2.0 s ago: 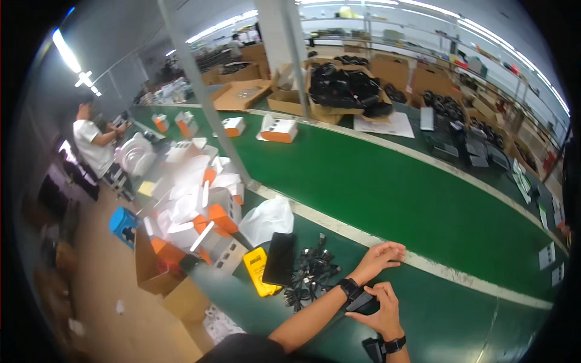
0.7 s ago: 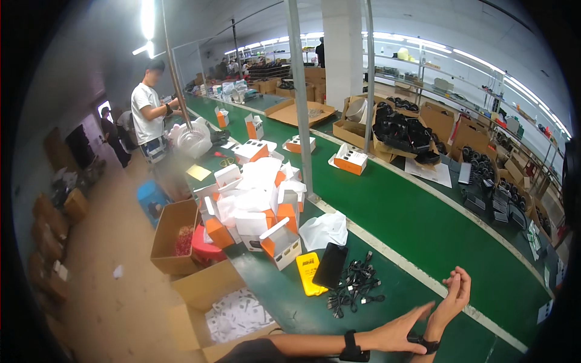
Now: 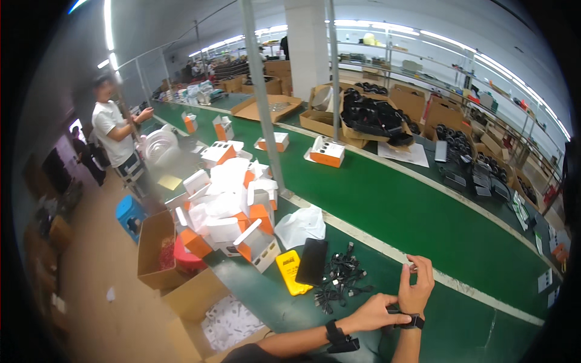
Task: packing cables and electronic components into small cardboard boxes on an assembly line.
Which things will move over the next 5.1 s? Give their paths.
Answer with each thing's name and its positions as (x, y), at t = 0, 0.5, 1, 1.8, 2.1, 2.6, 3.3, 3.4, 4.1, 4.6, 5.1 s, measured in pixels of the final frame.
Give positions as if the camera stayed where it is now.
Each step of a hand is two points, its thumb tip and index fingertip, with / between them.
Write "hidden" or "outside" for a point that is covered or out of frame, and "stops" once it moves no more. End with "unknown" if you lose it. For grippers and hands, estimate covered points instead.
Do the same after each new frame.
white and orange product box: (327, 152) (327, 152) (327, 152) (389, 201) (410, 268) (404, 301) (408, 280) (407, 284) (417, 277) (414, 279) (408, 284)
coiled black USB cable: hidden hidden hidden (383, 292) (425, 288) (432, 287) (397, 279) (397, 284) hidden hidden hidden
left hand: (411, 323)/(410, 308) (419, 321)/(420, 312) (382, 189)/(373, 186) (377, 216)/(388, 194) (382, 281)/(407, 270) (383, 321)/(397, 309) (377, 311)/(388, 304) (375, 313)/(386, 307) (394, 296)/(397, 291) (391, 300)/(398, 291) (389, 297)/(392, 283)
right hand: (411, 266)/(414, 258) (426, 262)/(423, 260) (412, 268)/(414, 260) (381, 298)/(385, 290) (419, 294)/(424, 285) (425, 294)/(434, 279) (409, 288)/(406, 276) (406, 293)/(404, 281) (395, 308)/(406, 294) (398, 300)/(404, 293) (398, 304)/(398, 299)

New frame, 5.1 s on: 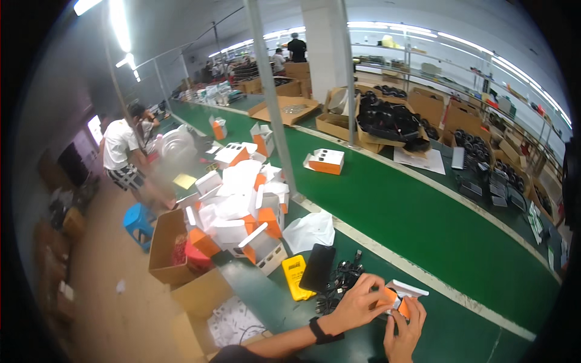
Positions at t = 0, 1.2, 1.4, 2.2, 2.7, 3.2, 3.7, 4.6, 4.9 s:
white and orange product box: (401, 300) (391, 306) (392, 298) (381, 300) (451, 252) (464, 241) stops
white and orange product box: (326, 162) (326, 162) (326, 162) (326, 162) (326, 162) (326, 162) (353, 187) (395, 243) (363, 330)
left hand: (388, 308)/(392, 294) (385, 317)/(396, 305) (381, 313)/(396, 302) (375, 306)/(391, 298) (341, 338)/(350, 316) (301, 329)/(305, 318) (304, 335)/(308, 328) (304, 327)/(309, 322) (308, 331)/(312, 325)
right hand: (397, 317)/(397, 311) (405, 320)/(406, 310) (401, 318)/(405, 306) (391, 310)/(399, 294) (465, 253)/(475, 237) (372, 199)/(378, 174) (376, 196)/(380, 183) (413, 253)/(431, 227) (377, 334)/(418, 310)

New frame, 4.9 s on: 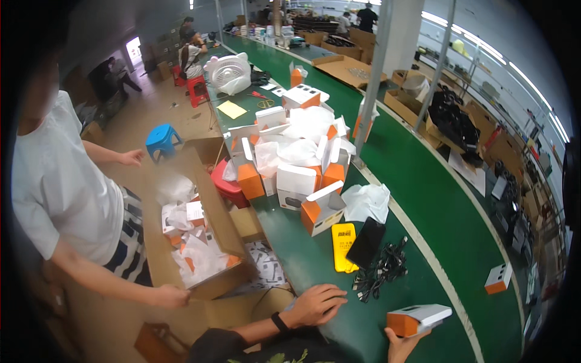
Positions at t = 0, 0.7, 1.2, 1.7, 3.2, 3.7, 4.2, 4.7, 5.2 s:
white and orange product box: (417, 320) (370, 308) (365, 305) (368, 294) (350, 300) (350, 301) (402, 319) (489, 254) (493, 264)
coiled black USB cable: hidden (399, 257) (417, 288) (373, 292) hidden hidden hidden hidden hidden
left hand: (338, 305)/(345, 300) (352, 321)/(354, 279) (350, 316)/(349, 271) (355, 300)/(348, 263) (336, 312)/(358, 307) (344, 309)/(355, 306) (337, 313)/(349, 303) (330, 302)/(341, 293) (328, 298)/(336, 293)
right hand: (394, 326)/(435, 315) (405, 267)/(407, 256) (414, 296)/(421, 285) (377, 307)/(382, 293) (363, 323)/(371, 311) (358, 322)/(363, 302) (409, 334)/(421, 317) (472, 240)/(490, 230) (384, 199)/(384, 185)

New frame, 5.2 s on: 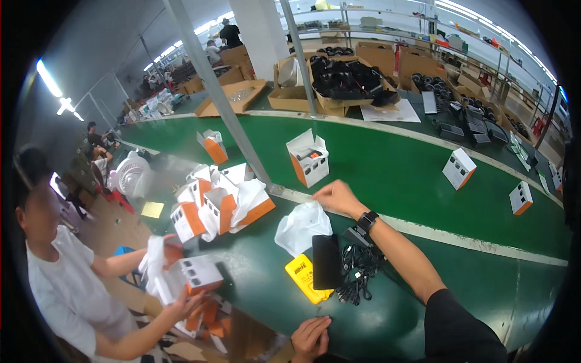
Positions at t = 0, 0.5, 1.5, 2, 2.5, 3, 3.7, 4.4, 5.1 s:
white and orange product box: (310, 161) (322, 171) (414, 297) (414, 297) (414, 289) (406, 295) (415, 295) (414, 294) (409, 295)
coiled black USB cable: hidden hidden (342, 268) (392, 338) (418, 297) hidden hidden hidden hidden
left hand: (326, 331)/(329, 323) (323, 331)/(328, 323) (350, 272)/(346, 266) (391, 341)/(393, 333) (396, 296)/(393, 268) (398, 296)/(394, 264) (411, 309)/(412, 275) (409, 298)/(408, 285) (404, 310)/(417, 300)
right hand: (320, 209)/(313, 194) (326, 184)/(330, 162) (447, 308)/(459, 288) (399, 342)/(411, 326) (414, 303)/(419, 291) (408, 323)/(431, 309) (424, 309)/(429, 298) (421, 303)/(422, 297) (416, 306)/(419, 299)

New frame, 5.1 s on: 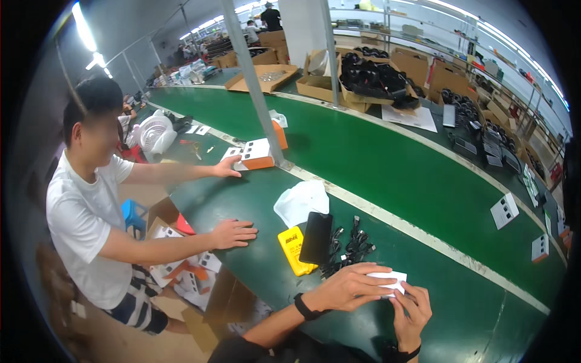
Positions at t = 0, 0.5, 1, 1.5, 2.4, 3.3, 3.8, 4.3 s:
white and orange product box: (389, 285) (384, 285) (383, 274) (383, 272) (382, 274) (379, 272) (382, 273) (385, 273)
left hand: (380, 299)/(395, 291) (365, 289)/(380, 281) (363, 281)/(372, 275) (369, 284)/(379, 278) (351, 277)/(364, 272) (355, 280)/(362, 258) (368, 280)/(374, 272) (373, 282)/(382, 271)
right hand: (393, 300)/(397, 292) (385, 305)/(392, 298) (391, 296)/(389, 285) (389, 297)/(389, 283) (385, 297)/(383, 282) (378, 291)/(371, 273) (384, 292)/(378, 277) (390, 287)/(383, 275)

